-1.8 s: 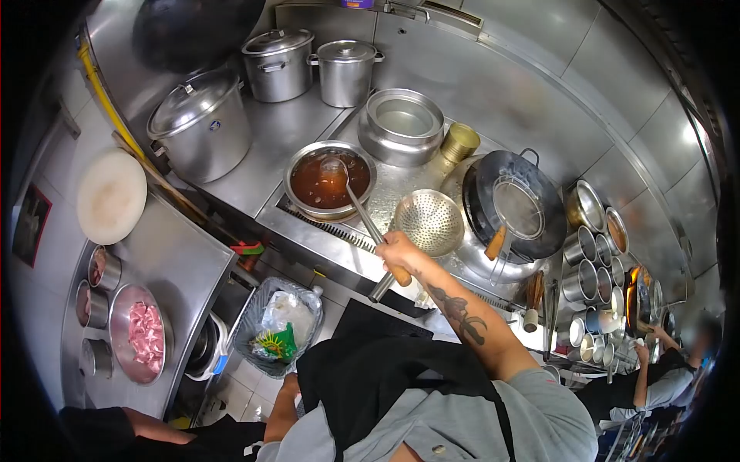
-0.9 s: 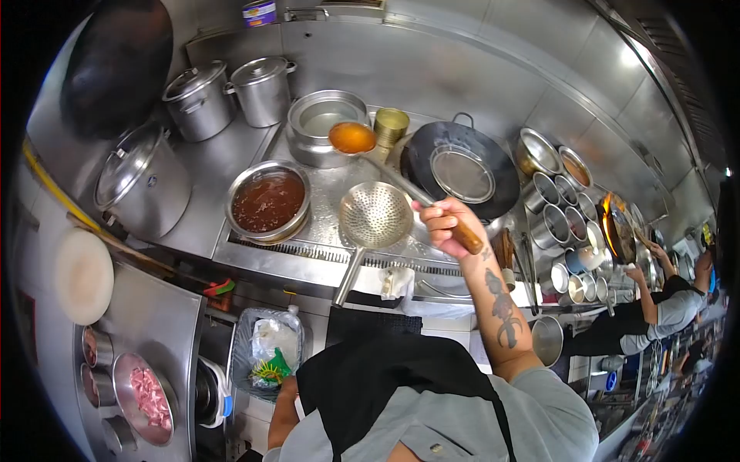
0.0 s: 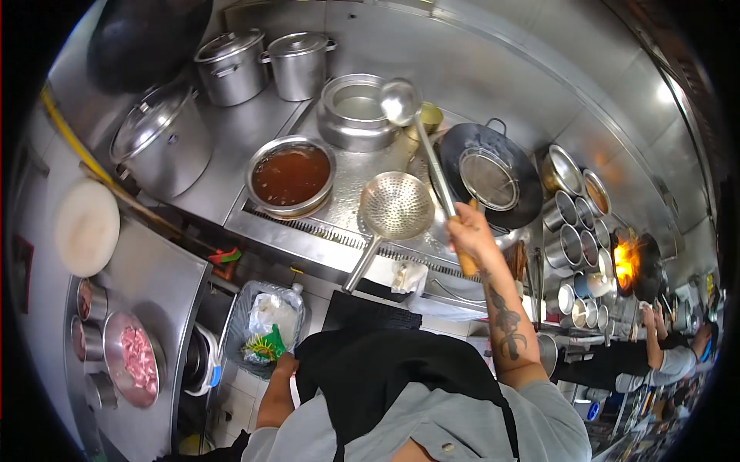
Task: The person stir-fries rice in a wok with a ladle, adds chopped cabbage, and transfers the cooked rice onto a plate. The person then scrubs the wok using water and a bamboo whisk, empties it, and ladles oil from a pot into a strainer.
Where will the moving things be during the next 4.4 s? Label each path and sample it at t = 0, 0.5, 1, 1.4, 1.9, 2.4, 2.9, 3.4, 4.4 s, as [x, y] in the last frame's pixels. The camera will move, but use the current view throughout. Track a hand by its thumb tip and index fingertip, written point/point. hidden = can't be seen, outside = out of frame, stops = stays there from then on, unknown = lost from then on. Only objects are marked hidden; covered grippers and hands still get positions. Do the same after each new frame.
steel ladle with wooden handle: [432, 165] [318, 205] [335, 195] [439, 174] [530, 193] [372, 174] [317, 203] [387, 182] [449, 160]
left hand: [293, 366]/[292, 364] [300, 381]/[300, 380] [293, 371]/[292, 373] [297, 362]/[298, 364] [302, 358]/[302, 357] [312, 362]/[308, 361] [302, 375]/[303, 379] [304, 360]/[302, 362] [313, 355]/[309, 356]
right hand: [445, 224]/[440, 211] [339, 236]/[342, 239] [371, 209]/[356, 213] [480, 207]/[457, 202] [522, 239]/[528, 232] [398, 223]/[391, 218] [344, 223]/[337, 227] [429, 211]/[409, 209] [461, 226]/[456, 205]

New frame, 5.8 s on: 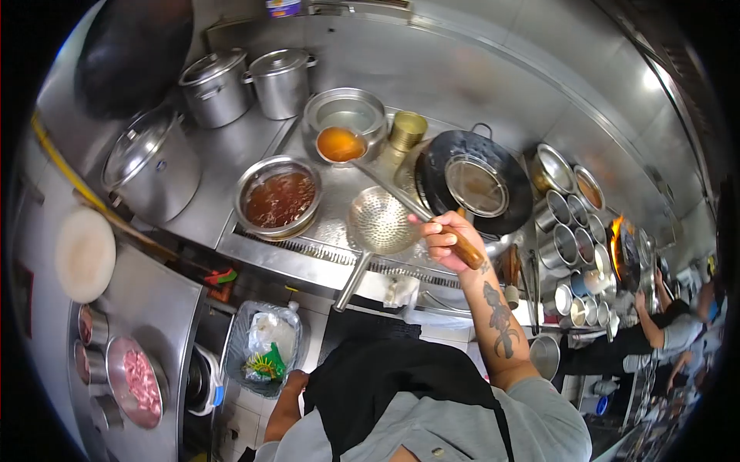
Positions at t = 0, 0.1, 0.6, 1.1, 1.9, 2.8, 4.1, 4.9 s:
steel ladle with wooden handle: [393, 191] [433, 187] [533, 186] [369, 187] [302, 221] [512, 200] [301, 224] [431, 186]
left hand: [307, 375]/[305, 380] [310, 374]/[306, 378] [317, 367]/[312, 369] [316, 386]/[313, 386] [306, 390]/[303, 393] [310, 375]/[306, 376] [308, 394]/[306, 395] [309, 381]/[307, 377]
right hand: [442, 220]/[417, 219] [478, 223]/[453, 219] [529, 243]/[532, 233] [398, 237]/[391, 227] [339, 229]/[327, 235] [511, 245]/[510, 243] [325, 234]/[323, 238] [481, 222]/[454, 218]

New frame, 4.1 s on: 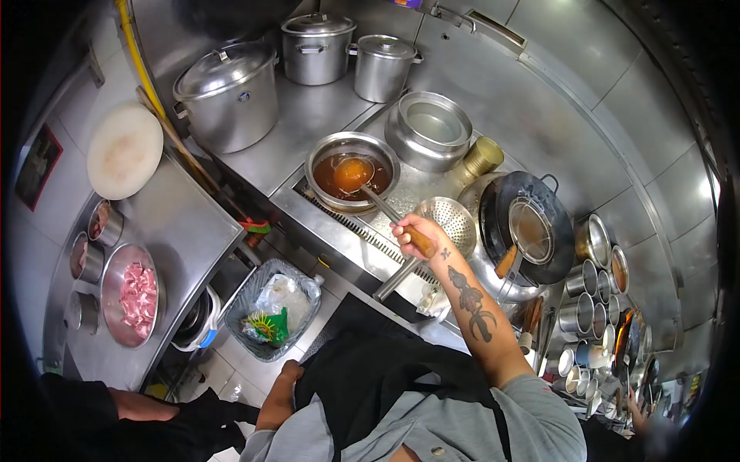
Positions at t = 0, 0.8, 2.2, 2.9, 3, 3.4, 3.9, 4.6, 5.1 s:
steel ladle with wooden handle: [382, 206] [517, 217] [392, 205] [415, 203] [437, 202] [543, 233] [581, 244] [402, 201] [379, 202]
left hand: [302, 369]/[300, 369] [308, 357]/[306, 352] [304, 370]/[301, 369] [303, 363]/[299, 361] [304, 362]/[300, 360] [313, 354]/[310, 349] [319, 352]/[315, 349] [305, 368]/[302, 363] [301, 373]/[300, 368]
right hand: [401, 223]/[397, 227] [545, 264]/[526, 252] [400, 240]/[401, 240] [448, 228]/[431, 227] [470, 232]/[453, 229] [561, 278]/[546, 264] [562, 291]/[567, 284] [415, 241]/[412, 240] [403, 220]/[394, 222]

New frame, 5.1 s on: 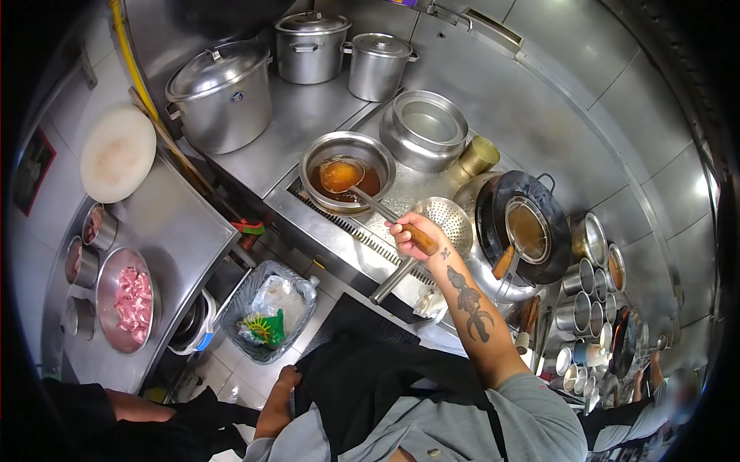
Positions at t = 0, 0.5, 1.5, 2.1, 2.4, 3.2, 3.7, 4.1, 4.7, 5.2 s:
steel ladle with wooden handle: [375, 204] [443, 200] [566, 228] [391, 202] [373, 203] [463, 204] [554, 259] [573, 243] [403, 200] [368, 204]
left hand: [299, 376]/[297, 370] [303, 368]/[300, 363] [315, 356]/[313, 349] [301, 373]/[298, 369] [301, 374]/[297, 371] [304, 365]/[301, 360] [314, 356]/[309, 349] [314, 355]/[311, 351] [304, 370]/[300, 366] [297, 376]/[294, 371]
right hand: [400, 222]/[391, 224] [482, 236]/[459, 229] [548, 283]/[551, 265] [403, 239]/[402, 240] [384, 228]/[384, 233] [499, 242]/[478, 235] [554, 288]/[547, 284] [554, 289]/[558, 280] [417, 242]/[415, 239] [387, 221]/[380, 225]

